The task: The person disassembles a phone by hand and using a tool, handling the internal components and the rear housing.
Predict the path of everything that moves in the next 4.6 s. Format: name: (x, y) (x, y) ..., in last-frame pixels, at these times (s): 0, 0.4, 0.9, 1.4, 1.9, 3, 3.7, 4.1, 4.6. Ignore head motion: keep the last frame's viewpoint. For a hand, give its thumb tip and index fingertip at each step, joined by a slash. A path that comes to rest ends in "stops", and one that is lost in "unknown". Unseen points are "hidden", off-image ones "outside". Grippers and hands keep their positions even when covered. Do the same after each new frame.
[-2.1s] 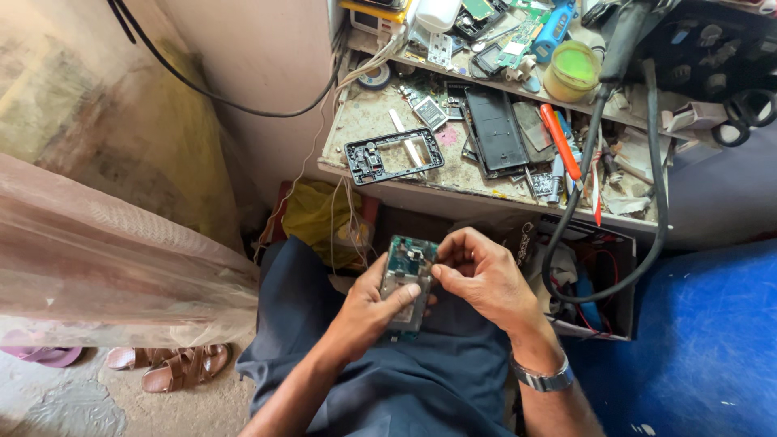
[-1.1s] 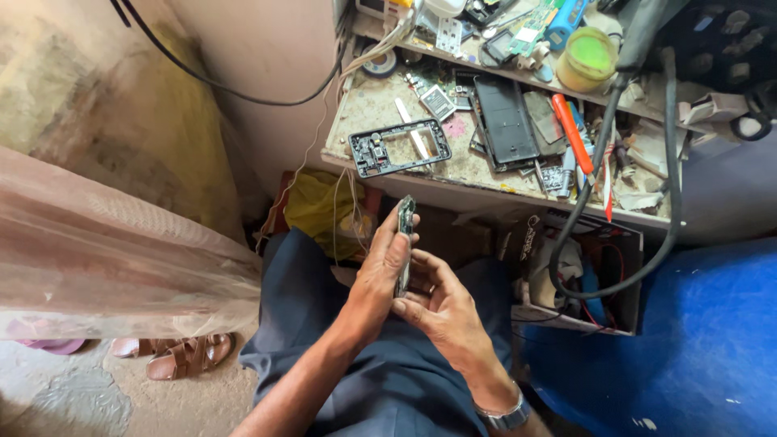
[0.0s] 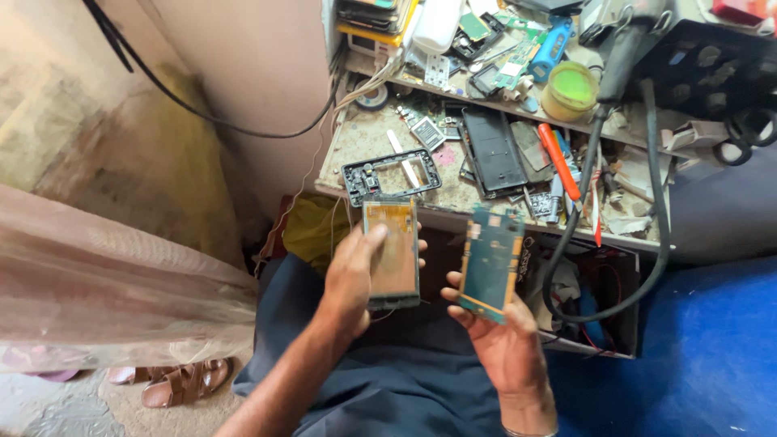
teal phone circuit board: (490, 263) (536, 262) (533, 261) (502, 236) (447, 226) (459, 239) (428, 305) (408, 320) (402, 326)
phone screen with copper-colored back: (392, 251) (466, 66) (491, 45) stops
black phone mid-frame: (391, 176) (391, 176) (391, 176) (391, 176) (391, 176) (389, 172) (383, 287) (388, 319) (393, 326)
left hand: (378, 227)/(403, 220) (469, 47)/(466, 44) (476, 27)/(475, 15) (471, 187)/(471, 174) (420, 216)/(422, 200) (371, 206)/(328, 131) (355, 308)/(354, 231) (359, 338)/(365, 260) (359, 345)/(367, 266)
right hand: (509, 301)/(475, 269) (574, 296)/(529, 269) (573, 286)/(529, 264) (550, 257)/(500, 246) (442, 267)/(480, 223) (459, 281)/(486, 235) (453, 356)/(453, 286) (429, 371)/(437, 299) (418, 375)/(430, 302)

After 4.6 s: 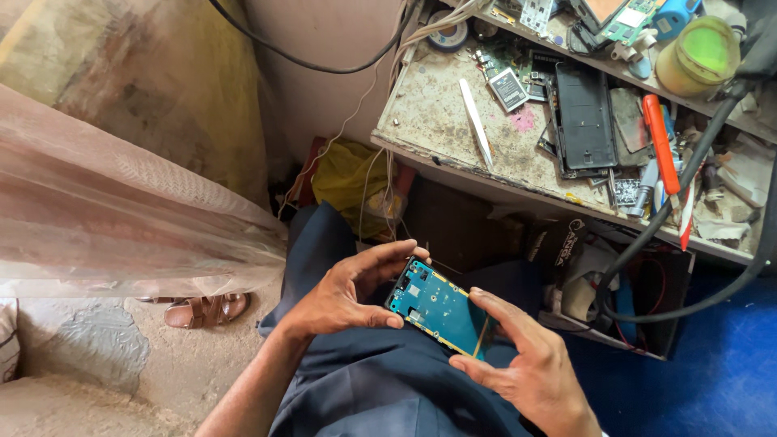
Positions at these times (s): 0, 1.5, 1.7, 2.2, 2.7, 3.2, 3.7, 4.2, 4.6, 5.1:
teal phone circuit board: (443, 311) (435, 308) (436, 310) (435, 308) (434, 288) (484, 293) (436, 319) (433, 318) stops
black phone mid-frame: (431, 308) (424, 330) (428, 333) (429, 332) (418, 317) (432, 311) (428, 319) stops
left hand: (400, 328)/(413, 240) (395, 289)/(406, 296) (396, 290)/(409, 297) (392, 289)/(405, 295) (388, 274)/(406, 293) (392, 291)/(398, 260) (387, 295)/(398, 271) (387, 295)/(400, 271) (389, 294)/(404, 267) (400, 293)/(408, 272)
right hand: (455, 365)/(478, 290) (445, 355)/(468, 293) (446, 289)/(445, 270) (519, 232)/(543, 225) (441, 324)/(461, 270) (505, 331)/(500, 282) (449, 355)/(455, 302) stops

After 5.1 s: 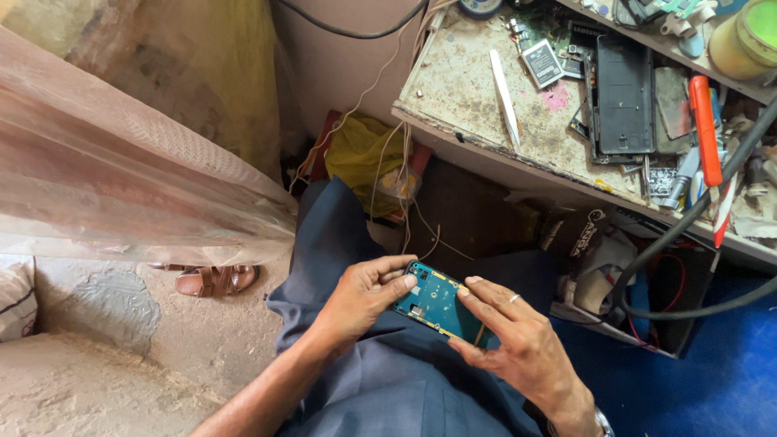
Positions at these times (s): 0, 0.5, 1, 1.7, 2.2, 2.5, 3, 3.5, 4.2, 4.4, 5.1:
teal phone circuit board: (441, 306) (441, 310) (435, 312) (436, 311) (436, 318) (436, 320) (446, 306) (451, 296) (446, 309) (441, 313) (445, 322)
black phone mid-frame: (438, 308) (439, 313) (434, 314) (436, 314) (436, 319) (436, 321) (443, 310) (446, 301) (443, 314) (441, 315) (445, 324)
left hand: (412, 279)/(420, 258) (414, 282)/(423, 267) (414, 282)/(420, 272) (412, 281)/(417, 269) (411, 285)/(419, 277) (416, 286)/(423, 293) (423, 284)/(431, 274) (426, 285)/(433, 281) (421, 283)/(433, 290) (420, 272)/(430, 282) (424, 279)/(433, 287)
right hand: (454, 345)/(464, 291) (454, 349)/(458, 297) (444, 350)/(450, 300) (472, 300)/(457, 305) (468, 306)/(451, 310) (466, 308)/(450, 311) (469, 308)/(456, 292) (476, 303)/(465, 285) (472, 302)/(463, 305) (468, 306)/(460, 311) (460, 306)/(453, 305)

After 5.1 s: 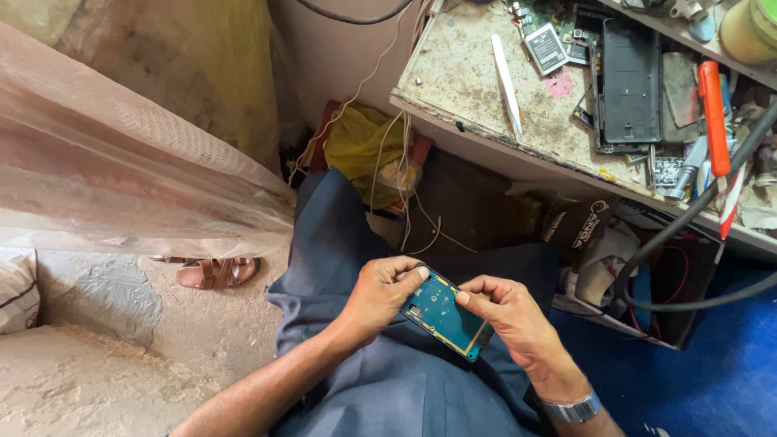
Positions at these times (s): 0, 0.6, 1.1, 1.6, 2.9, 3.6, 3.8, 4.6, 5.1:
teal phone circuit board: (446, 313) (439, 328) (432, 335) (425, 334) (391, 295) (401, 300) (399, 299) (410, 290) (454, 272)
black phone mid-frame: (446, 316) (442, 324) (432, 337) (425, 337) (389, 295) (399, 300) (397, 299) (403, 299) (406, 293)
left hand: (425, 271)/(433, 279) (417, 306)/(426, 297) (415, 298)/(422, 289) (413, 306)/(418, 291) (386, 262)/(391, 274) (381, 254)/(394, 276) (380, 253)/(394, 278) (368, 253)/(394, 240) (361, 248)/(396, 244)
right hand: (461, 298)/(454, 297) (453, 325)/(450, 310) (453, 317)/(438, 311) (441, 318)/(423, 310) (430, 304)/(406, 307) (446, 293)/(409, 299) (441, 291)/(414, 293) (422, 328)/(437, 284) (476, 301)/(488, 264)

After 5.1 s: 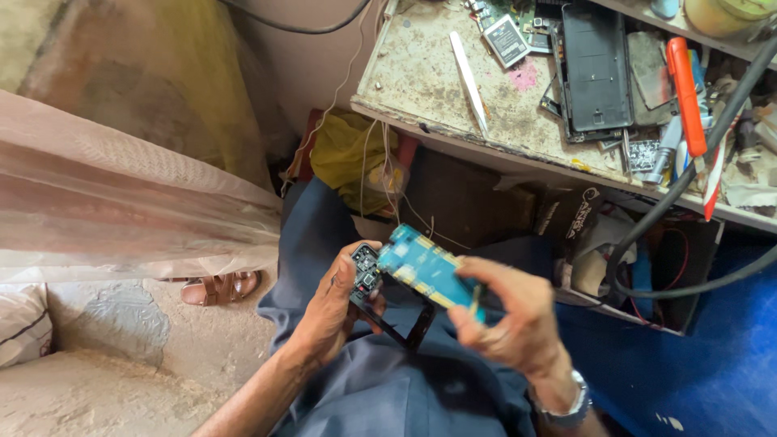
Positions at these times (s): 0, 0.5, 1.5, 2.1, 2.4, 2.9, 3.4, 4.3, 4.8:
teal phone circuit board: (433, 276) (514, 126) (519, 121) (519, 121) (519, 121) (519, 121) (519, 121) (545, 119) (393, 336)
black phone mid-frame: (391, 299) (394, 299) (386, 300) (385, 296) (391, 293) (392, 323) (390, 341) (380, 341) (376, 345)
left hand: (341, 258)/(381, 250) (340, 253)/(379, 248) (369, 261)/(384, 250) (361, 256)/(375, 247) (341, 257)/(357, 237) (353, 292)/(381, 258) (350, 326)/(376, 268) (327, 335)/(358, 267) (332, 338)/(357, 274)
right hand: (458, 303)/(468, 264) (500, 159)/(540, 142) (392, 275)/(397, 267) (407, 280)/(413, 276) (412, 278)/(416, 280) (413, 313)/(416, 316) (502, 237)/(514, 226) (518, 175)/(570, 135) (411, 386)/(405, 319)

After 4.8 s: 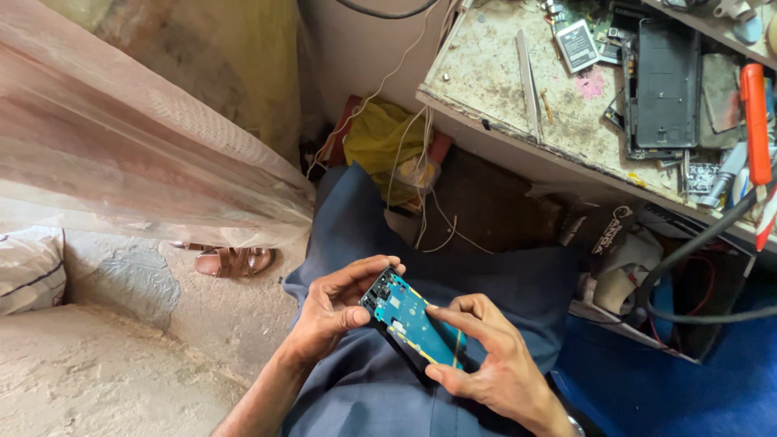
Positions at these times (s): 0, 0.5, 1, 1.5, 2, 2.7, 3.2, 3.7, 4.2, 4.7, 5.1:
teal phone circuit board: (420, 325) (412, 326) (411, 330) (406, 337) (405, 338) (397, 342) (399, 345) (398, 348) (399, 337) (392, 312) (402, 314)
black phone mid-frame: (402, 331) (401, 334) (402, 336) (403, 341) (401, 341) (395, 344) (400, 348) (399, 349) (400, 339) (394, 311) (405, 311)
left hand: (363, 319)/(386, 260) (359, 325)/(388, 263) (362, 331)/(390, 268) (364, 342)/(396, 277) (364, 345)/(393, 277) (381, 325)/(387, 285) (377, 308)/(380, 265) (387, 303)/(386, 305) (396, 309)/(394, 315) (384, 286)/(381, 293) (391, 302)/(386, 293)
right hand: (432, 377)/(432, 310) (422, 377)/(426, 312) (418, 385)/(424, 316) (420, 394)/(403, 285) (414, 393)/(398, 288) (390, 395)/(388, 293) (417, 326)/(409, 340) (413, 327)/(407, 340) (416, 318)/(408, 331) (423, 323)/(408, 311) (421, 329)/(416, 295)

